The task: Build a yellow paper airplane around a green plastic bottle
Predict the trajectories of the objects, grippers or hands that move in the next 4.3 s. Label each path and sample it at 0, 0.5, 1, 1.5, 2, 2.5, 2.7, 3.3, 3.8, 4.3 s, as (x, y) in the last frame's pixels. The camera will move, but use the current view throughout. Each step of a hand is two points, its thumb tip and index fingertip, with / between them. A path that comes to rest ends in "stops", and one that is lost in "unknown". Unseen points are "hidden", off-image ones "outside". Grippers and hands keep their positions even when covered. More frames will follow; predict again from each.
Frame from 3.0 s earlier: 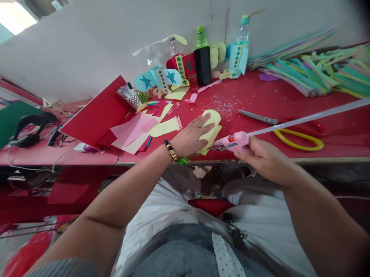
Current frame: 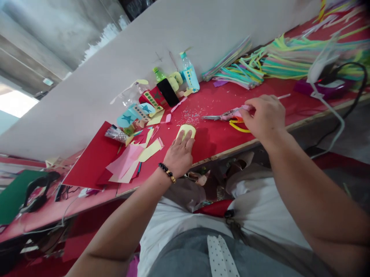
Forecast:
left hand: (188, 154)/(198, 142) (190, 152)/(194, 139) (190, 153)/(193, 138) (188, 151)/(193, 140) (185, 152)/(191, 143) (178, 151)/(187, 144) (178, 151)/(186, 145) (180, 152)/(187, 145) (176, 149)/(185, 143) (164, 144)/(170, 131)
right hand: (241, 110)/(243, 107) (205, 122)/(196, 117) (190, 131)/(179, 130) (191, 131)/(182, 130) (190, 128)/(182, 130) (180, 131)/(174, 131) (183, 130)/(175, 130) (182, 131)/(175, 130) (187, 134)/(174, 129) (180, 132)/(174, 126)

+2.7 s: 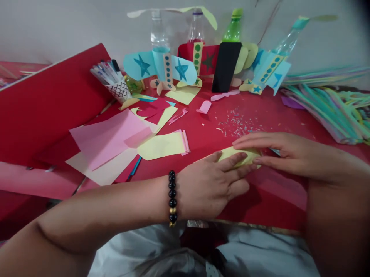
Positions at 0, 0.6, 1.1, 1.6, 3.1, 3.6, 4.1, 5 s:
green bottle wrapped in yellow paper: (230, 158) (230, 161) (231, 158) (222, 159) (208, 129) (207, 141) (215, 160) (227, 190)
left hand: (231, 194)/(244, 186) (232, 198)/(246, 189) (231, 190)/(245, 184) (209, 166)/(234, 149) (209, 110)/(203, 104) (201, 101)/(203, 107) (222, 120)/(213, 116) (174, 128)/(179, 125)
right hand: (255, 161)/(235, 148) (255, 163)/(236, 148) (256, 170)/(235, 146) (245, 159)/(230, 137) (212, 165)/(210, 132) (209, 174)/(204, 137) (214, 152)/(208, 142) (225, 140)/(222, 131)

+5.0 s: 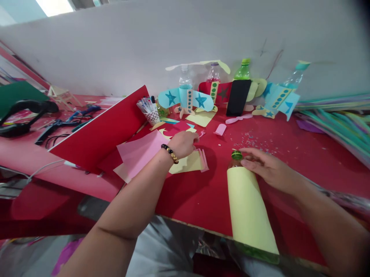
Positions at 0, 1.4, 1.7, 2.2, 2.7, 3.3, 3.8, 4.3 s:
green bottle wrapped in yellow paper: (249, 206) (249, 206) (249, 206) (249, 206) (249, 206) (255, 212) (239, 183) (233, 179)
yellow paper wing with red star: (190, 162) (188, 175) (216, 173) (253, 186) (244, 159) (230, 146) (245, 140) (236, 146)
left hand: (195, 147)/(199, 144) (197, 157)/(200, 157) (207, 149)/(206, 147) (236, 161)/(230, 157) (232, 159)/(231, 161) outside/(281, 233) (229, 219)/(249, 204) (216, 204)/(233, 185)
right hand: (242, 161)/(237, 152) (241, 160)/(238, 152) (245, 155)/(241, 149) (247, 157)/(241, 143) (249, 156)/(246, 158) (249, 151)/(248, 157) (265, 145)/(262, 148) (254, 158)/(253, 160)

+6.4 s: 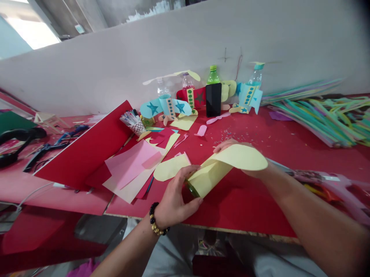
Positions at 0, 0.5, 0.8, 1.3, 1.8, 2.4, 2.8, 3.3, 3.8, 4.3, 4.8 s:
pink hot glue gun: (335, 185) (335, 185) (335, 185) (335, 185) (335, 185) (335, 185) (335, 185) (336, 184) outside (303, 193) (271, 189)
green bottle wrapped in yellow paper: (208, 175) (214, 177) (215, 176) (217, 177) (217, 177) (219, 176) (217, 173) (220, 176) (220, 177) (223, 177) (224, 178)
yellow paper wing with red star: (238, 158) (218, 134) (216, 141) (215, 144) (215, 141) (209, 149) stops
left hand: (198, 198)/(198, 169) (199, 199)/(200, 171) (207, 193)/(203, 163) (207, 193)/(214, 166) (209, 194)/(215, 170) (211, 191)/(216, 169) (212, 188)/(214, 168) (214, 190)/(216, 171) (214, 191)/(215, 171) (215, 193)/(216, 174) (215, 196)/(218, 176)
right hand: (224, 159)/(219, 154) (222, 154)/(224, 156) (227, 156)/(229, 157) (228, 159)/(226, 159) (227, 156)/(232, 161) (237, 139)/(236, 141) (330, 190)/(341, 187) (333, 191)/(342, 196) outside (290, 209)/(279, 201) (262, 201)/(256, 189)

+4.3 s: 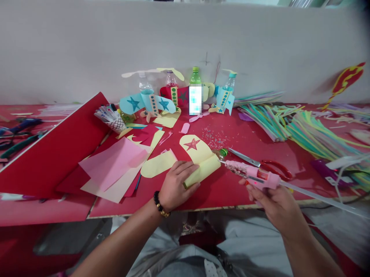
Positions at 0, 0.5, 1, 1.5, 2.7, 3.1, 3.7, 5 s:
pink hot glue gun: (256, 175) (237, 174) (235, 174) (240, 171) (256, 167) (261, 160) (267, 153) (258, 153)
yellow paper wing with red star: (195, 148) (195, 148) (195, 148) (195, 148) (195, 148) (195, 148) (195, 148) (207, 143)
left hand: (199, 183)/(200, 167) (199, 185)/(201, 169) (199, 185)/(202, 168) (199, 185)/(202, 169) (199, 185)/(201, 168) (199, 184)/(200, 168) (198, 182)/(199, 167) (191, 182)/(193, 163)
right hand: (248, 186)/(242, 182) (232, 183)/(229, 176) (231, 185)/(226, 174) (237, 182)/(243, 192) (248, 177)/(249, 178) unknown

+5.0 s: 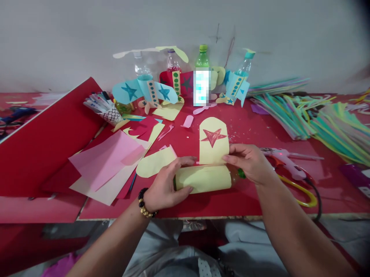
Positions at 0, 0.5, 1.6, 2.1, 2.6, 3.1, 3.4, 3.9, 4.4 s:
green bottle wrapped in yellow paper: (207, 178) (208, 177) (207, 178) (203, 190) (200, 192) (202, 190) (202, 190) (202, 190) (209, 184)
yellow paper wing with red star: (213, 141) (215, 143) (218, 135) (192, 141) (188, 133) (196, 141) (198, 141) (206, 132) (218, 140)
left hand: (192, 187)/(196, 165) (192, 184)/(198, 163) (191, 189)/(193, 167) (184, 204)/(190, 186) (184, 206)/(190, 187) (185, 203)/(190, 186) (185, 203)/(189, 185) (186, 199)/(190, 181) (199, 189)/(194, 165)
right hand: (222, 160)/(223, 159) (224, 160)/(227, 162) (224, 152)/(226, 154) (191, 149)/(187, 143) (179, 163)/(163, 149) (204, 148)/(208, 144) (205, 148)/(208, 144) (209, 147)/(207, 141) (220, 159)/(217, 149)

